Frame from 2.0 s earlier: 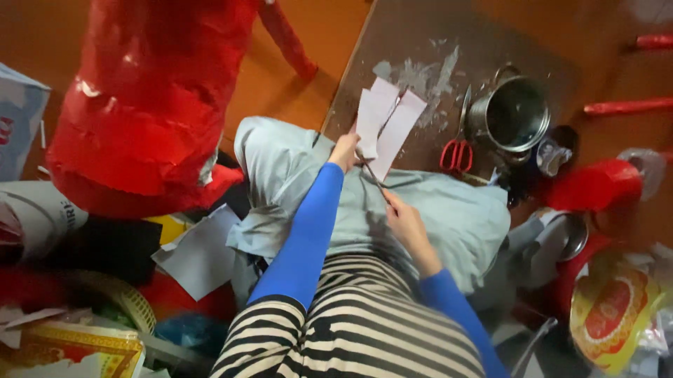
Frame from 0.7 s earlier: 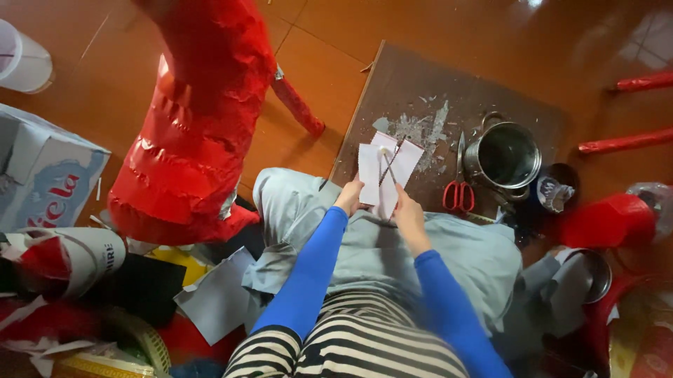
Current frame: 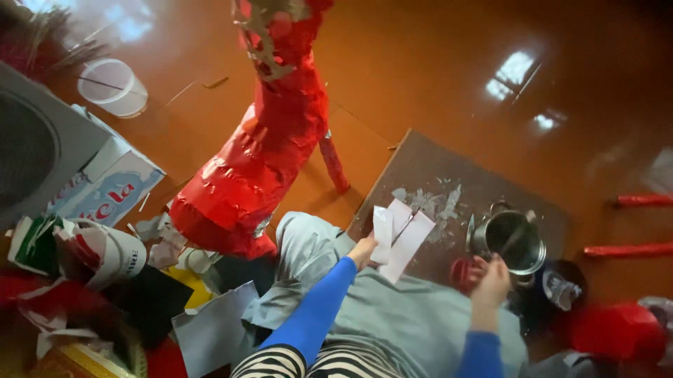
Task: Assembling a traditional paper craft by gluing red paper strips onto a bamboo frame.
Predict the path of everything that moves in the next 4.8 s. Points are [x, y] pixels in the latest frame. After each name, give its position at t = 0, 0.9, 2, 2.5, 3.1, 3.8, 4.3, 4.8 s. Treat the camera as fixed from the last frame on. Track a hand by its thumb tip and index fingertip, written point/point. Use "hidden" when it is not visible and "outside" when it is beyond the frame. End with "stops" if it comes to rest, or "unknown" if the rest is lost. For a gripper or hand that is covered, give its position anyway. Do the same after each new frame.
thin glue stick applicator: [487, 248] [519, 250] stops
red paper strip with white back: [383, 232] [399, 222] [380, 241] [382, 239] [383, 243] [400, 258] [392, 264] [393, 257]
left hand: [380, 240]/[383, 225] [391, 230]/[399, 228] [376, 240]/[388, 237] [376, 238]/[388, 234] [375, 237]/[384, 236] [372, 235]/[382, 240] [384, 258]/[388, 244] [379, 254]/[379, 250]
right hand: [492, 256]/[490, 250] [379, 265]/[382, 260] [408, 270]/[407, 261] [387, 269]/[389, 252] [386, 266]/[392, 252] [410, 254]/[411, 248] [400, 261]/[400, 255] [407, 256]/[406, 252]

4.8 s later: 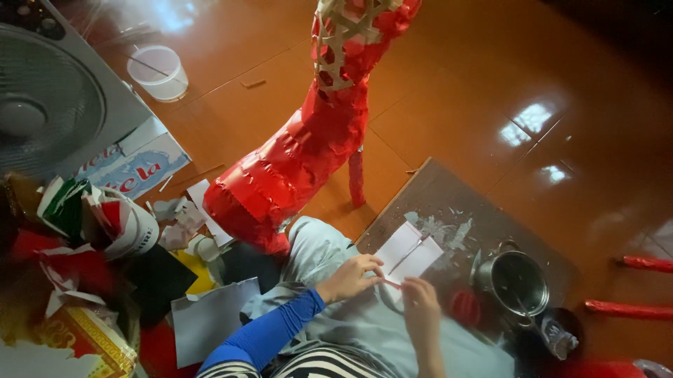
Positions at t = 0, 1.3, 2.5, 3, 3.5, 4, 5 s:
red paper strip with white back: [391, 288] [393, 290] [392, 290] [387, 287] [388, 291] [388, 292] [338, 127]
left hand: [378, 282]/[379, 278] [380, 280]/[376, 277] [376, 272]/[377, 267] [386, 287]/[387, 281] [382, 289]/[383, 285] [379, 289]/[382, 286] [284, 125]/[292, 112]
right hand: [406, 289]/[405, 284] [409, 290]/[408, 285] [404, 292]/[404, 286] [390, 294]/[393, 290] [395, 292]/[396, 286] [399, 294]/[399, 285] [385, 145]/[383, 137]

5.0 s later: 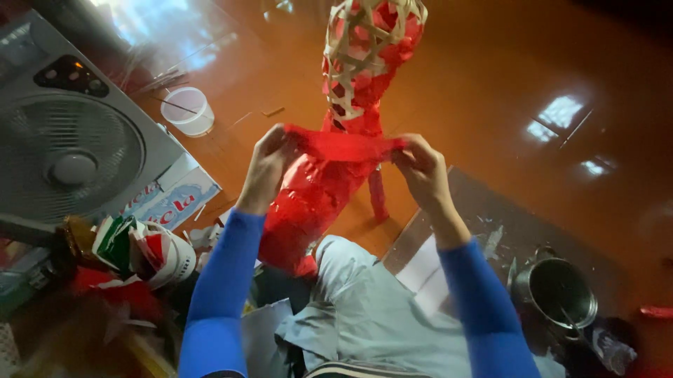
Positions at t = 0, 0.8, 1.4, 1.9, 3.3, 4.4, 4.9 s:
red paper strip with white back: [343, 145] [354, 130] [352, 136] stops
left hand: [293, 146]/[299, 134] [339, 95]/[347, 86] [323, 98]/[341, 105] [322, 93]/[352, 96] [400, 271]/[413, 270] [380, 258]/[389, 258] [381, 260]/[389, 259]
right hand: [393, 157]/[391, 149] [379, 133]/[386, 110] [382, 126]/[394, 106] [393, 119]/[395, 96] [440, 305]/[434, 305] [429, 319]/[430, 324] [432, 319]/[428, 320]

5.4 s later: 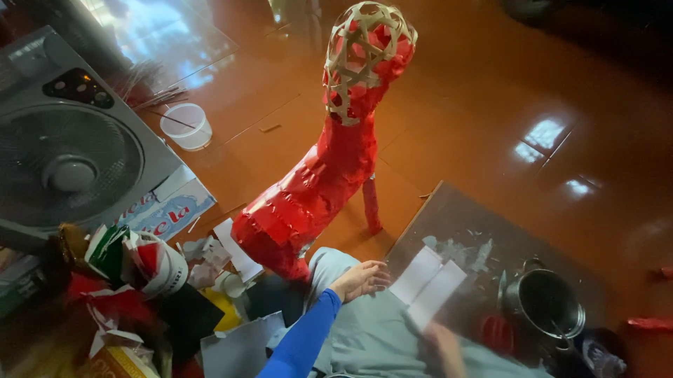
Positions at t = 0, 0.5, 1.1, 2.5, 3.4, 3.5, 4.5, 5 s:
thin glue stick applicator: [555, 325] [555, 325] [555, 325] hidden [545, 322] [543, 321] [498, 328] [423, 283]
left hand: [377, 267]/[385, 266] [378, 267]/[386, 267] [379, 267]/[387, 269] [380, 266]/[388, 268] [394, 297]/[384, 274] [393, 297]/[383, 275] [410, 291]/[416, 280] [406, 309]/[410, 299]

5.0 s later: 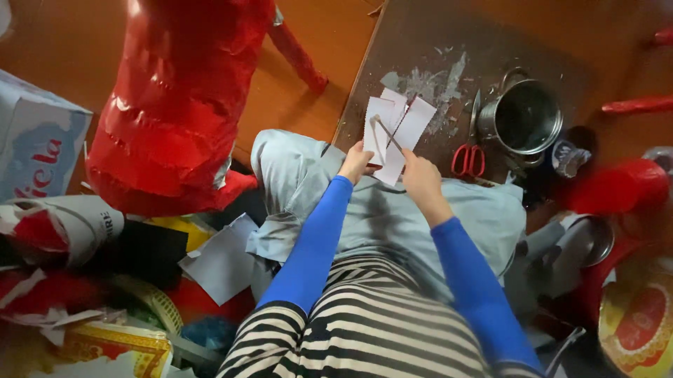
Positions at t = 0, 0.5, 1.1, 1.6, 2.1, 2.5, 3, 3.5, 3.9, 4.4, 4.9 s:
thin glue stick applicator: [390, 135] [391, 167] [397, 140] [397, 122] [392, 134] [496, 123] [526, 130] stops
red paper strip with white back: [377, 128] [377, 126] [374, 124] [370, 131] [368, 138] [365, 133] [375, 152] [344, 149] outside outside outside
left hand: [374, 154]/[376, 140] [369, 144]/[374, 137] [366, 143]/[371, 130] [364, 146]/[370, 133] [363, 152]/[369, 139] [362, 144]/[369, 129] [364, 141]/[375, 135] [324, 141]/[330, 130] outside outside outside
right hand: [406, 163]/[404, 150] [405, 197]/[401, 184] [409, 186]/[406, 160] [399, 162]/[397, 140] [399, 163]/[398, 151] [489, 139]/[485, 132] [383, 174]/[381, 167] [355, 150]/[351, 116] outside outside outside

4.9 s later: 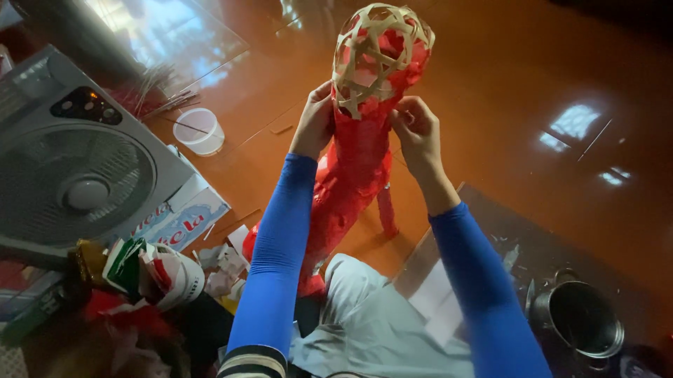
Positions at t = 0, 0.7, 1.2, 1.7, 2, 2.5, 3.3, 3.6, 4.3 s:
red paper strip with white back: [362, 128] [361, 127] [350, 118] [341, 168] stops
left hand: [341, 88]/[351, 78] [333, 97]/[338, 83] [315, 81]/[348, 76] [311, 86]/[338, 78] [358, 220]/[376, 216] [390, 297]/[399, 297] [395, 294]/[405, 293] [401, 294]/[408, 295] [404, 297]/[410, 297]
right hand: [392, 111]/[392, 109] [399, 118]/[395, 97] [350, 128]/[389, 94] [416, 136]/[416, 115] [442, 288]/[440, 293] [452, 360]/[452, 353] [430, 313]/[429, 311] [434, 313]/[434, 305] [444, 317]/[439, 313]

